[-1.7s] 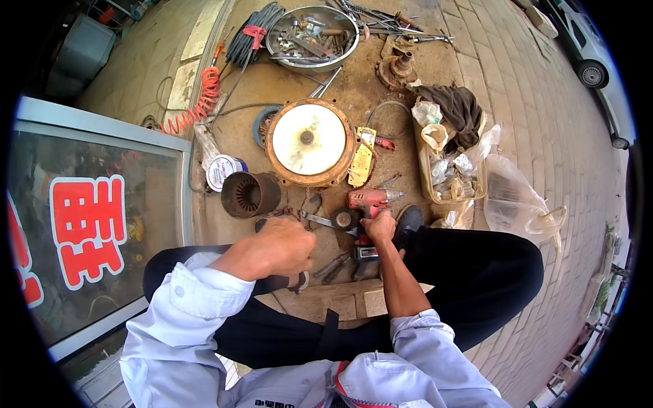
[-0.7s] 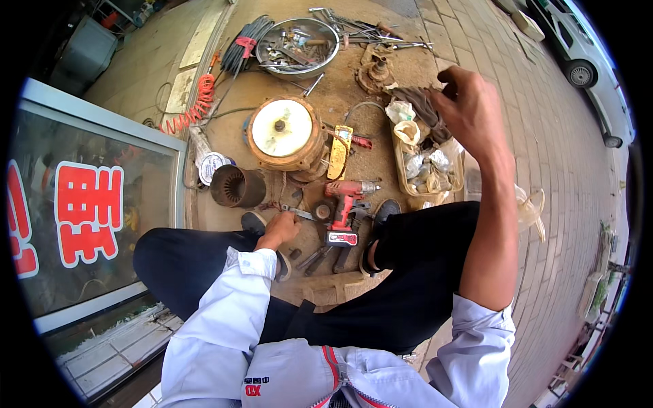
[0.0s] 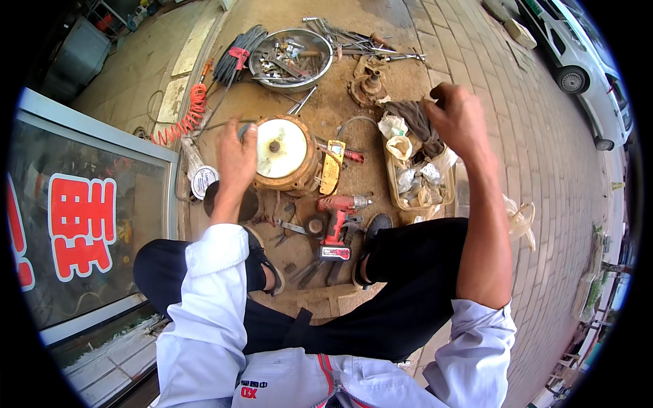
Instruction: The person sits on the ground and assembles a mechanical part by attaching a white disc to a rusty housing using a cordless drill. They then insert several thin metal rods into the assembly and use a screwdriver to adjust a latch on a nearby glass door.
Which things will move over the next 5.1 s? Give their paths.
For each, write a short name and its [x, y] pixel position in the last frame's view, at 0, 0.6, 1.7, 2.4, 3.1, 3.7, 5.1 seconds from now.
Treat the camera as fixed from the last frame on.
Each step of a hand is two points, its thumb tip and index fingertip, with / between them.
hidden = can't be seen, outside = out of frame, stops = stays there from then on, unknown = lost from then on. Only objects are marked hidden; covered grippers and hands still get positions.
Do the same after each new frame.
rusty pump body with white disc: [282, 153] [280, 159] [281, 157] [221, 191] stops
rusty pump cover with spout: [368, 88] [366, 86] [344, 48] [261, 171] [248, 162] stops
left hand: [253, 127]/[241, 116] [259, 145]/[249, 134] [263, 141]/[253, 130] [183, 135]/[180, 119] [180, 139]/[172, 121] [194, 146]/[184, 129] [209, 161]/[196, 148]
right hand: [424, 105]/[434, 101] [376, 75]/[386, 74] [359, 21]/[374, 24] [315, 125]/[303, 105] [282, 121]/[265, 119] [285, 109]/[266, 110] [281, 118]/[260, 118]

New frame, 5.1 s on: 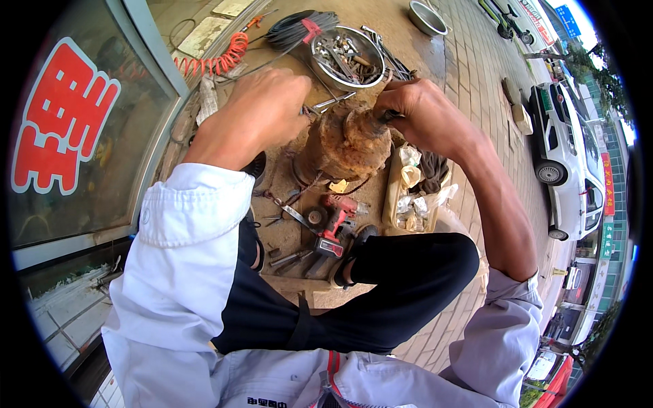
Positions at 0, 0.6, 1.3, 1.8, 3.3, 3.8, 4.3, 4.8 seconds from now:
rusty pump body with white disc: [315, 163] [351, 178] [359, 180] [361, 181] [352, 181] [347, 179] [363, 177] [346, 164]
rusty pump cover with spout: [355, 141] [360, 141] [345, 141] [348, 142] [351, 144] [345, 133] [335, 132] [302, 136]
left hand: [297, 118]/[288, 97] [310, 166]/[328, 99] [302, 157]/[315, 94] [306, 156]/[320, 95] [314, 163]/[322, 102] [311, 162]/[318, 101] [305, 163]/[309, 104] [283, 169]/[282, 126]
right hand: [397, 121]/[379, 110] [383, 121]/[394, 91] [360, 104]/[352, 87] [362, 103]/[356, 85] [375, 119]/[376, 108] [436, 125]/[435, 110] [428, 188]/[429, 184] [383, 276]/[377, 271]

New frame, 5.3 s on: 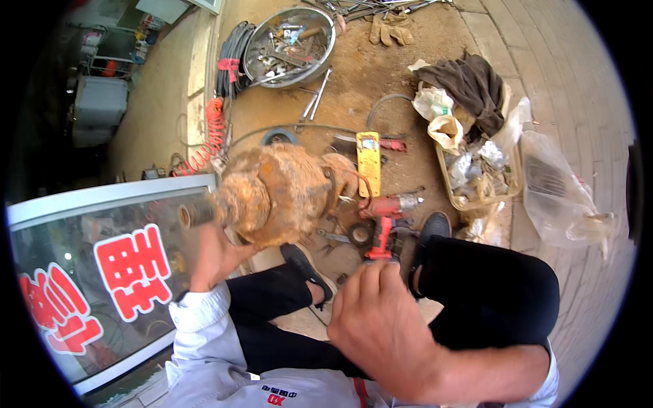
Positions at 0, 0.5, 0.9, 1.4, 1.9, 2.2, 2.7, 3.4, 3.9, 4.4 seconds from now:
rusty pump body with white disc: [336, 178] [313, 221] [308, 222] [295, 216] [305, 217] [308, 218] [300, 220] [301, 222] [321, 211] [332, 204]
rusty pump cover with spout: [269, 195] [278, 177] [282, 176] [284, 181] [289, 175] [290, 172] [285, 181] [284, 181] [275, 180] [270, 179]
claw hammer: [394, 251] [394, 251] [394, 251] [401, 246] [396, 250] [243, 293] [200, 186] [241, 203] [390, 205] [469, 259]
left hand: [260, 246]/[244, 210] [265, 226]/[236, 176] [269, 223]/[225, 179] [273, 231]/[231, 183] [276, 226]/[233, 180] [276, 228]/[236, 181] [274, 231]/[238, 181] [271, 230]/[235, 181] [267, 228]/[233, 181] [264, 227]/[230, 180]
right hand: [362, 305]/[369, 293] [453, 214]/[464, 197] [425, 225]/[434, 227] [399, 237]/[413, 237] [422, 189]/[426, 183] [353, 146]/[391, 150] [290, 148]/[308, 138] [311, 151]/[325, 149] [426, 155]/[433, 147] [451, 206]/[444, 193]

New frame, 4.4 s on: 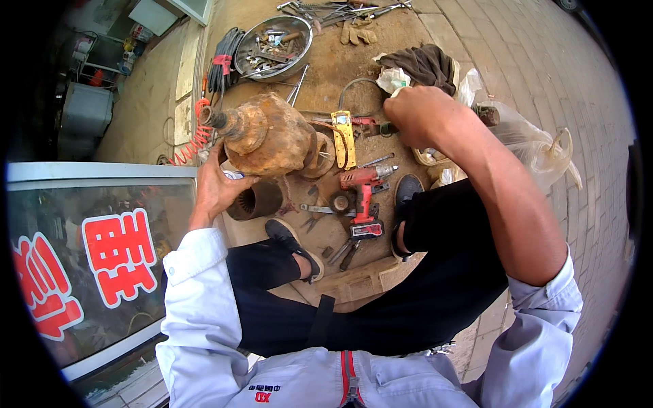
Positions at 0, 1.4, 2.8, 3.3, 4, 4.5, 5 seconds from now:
rusty pump body with white disc: [314, 155] [288, 167] [254, 139] [250, 139] [240, 138] [236, 140] [238, 152]
rusty pump cover with spout: [261, 135] [278, 130] [262, 137] [255, 136] [239, 133] [237, 134] [243, 134]
claw hammer: [423, 122] [391, 132] hidden hidden hidden hidden hidden
bunch of long rusty bolts: hidden [235, 143] [282, 142] [283, 141] [282, 138] [258, 134] [195, 100]
left hand: [255, 179]/[226, 139] [200, 148]/[188, 129] [268, 140]/[273, 135] [269, 141]/[274, 138] [271, 144]/[272, 140] [253, 127]/[258, 128] [182, 99]/[189, 93]
right hand: [411, 127]/[404, 121] [427, 147]/[424, 146] [256, 175]/[254, 111] [255, 174]/[255, 110] [250, 175]/[247, 111] [259, 174]/[251, 111] [251, 148]/[246, 111]

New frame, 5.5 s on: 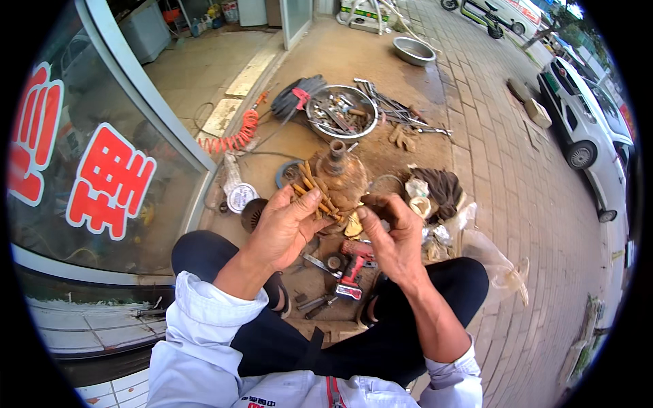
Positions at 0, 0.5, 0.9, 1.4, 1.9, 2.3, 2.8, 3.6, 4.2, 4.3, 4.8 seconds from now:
bunch of long rusty bolts: [314, 193] [339, 204] [339, 207] [338, 209] [337, 210] [342, 206] [345, 206] [349, 204] [364, 202] [352, 210] [339, 220]
left hand: [318, 186]/[332, 174] [344, 206]/[355, 195] [332, 196]/[345, 186] [329, 191]/[342, 187] [336, 195]/[344, 191] [329, 195]/[349, 190] [330, 196]/[343, 186] [335, 199]/[353, 190] [323, 188]/[349, 182] stops
right hand: [359, 211]/[363, 200] [349, 228]/[354, 212] [367, 210]/[357, 208] [357, 222]/[359, 219] [340, 236]/[341, 230] [355, 216]/[347, 223] [361, 220]/[350, 216] [352, 222]/[344, 223] [360, 218]/[354, 222] [349, 225]/[345, 229] [328, 236]/[322, 232]

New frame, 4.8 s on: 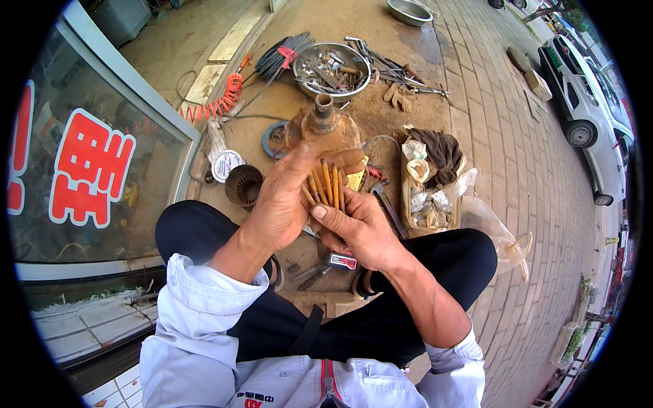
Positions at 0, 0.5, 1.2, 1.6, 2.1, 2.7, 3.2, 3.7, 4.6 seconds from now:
bunch of long rusty bolts: [328, 187] [341, 178] [359, 169] [392, 157] [378, 171] [357, 176] [364, 169] [368, 168] [354, 180]
left hand: [310, 147]/[344, 138] [350, 182]/[361, 173] [306, 151]/[327, 148] [328, 169]/[337, 170] [352, 199]/[358, 199] [337, 179]/[338, 177] [324, 169]/[327, 160] [342, 184]/[346, 177] [338, 190]/[337, 202]
right hand: [315, 207]/[309, 202] [327, 199]/[327, 206] [348, 181]/[338, 186] [376, 167]/[367, 175] [361, 175]/[357, 186] [341, 190]/[336, 192] [358, 178]/[343, 182] [363, 175]/[347, 186] [345, 189]/[339, 202]

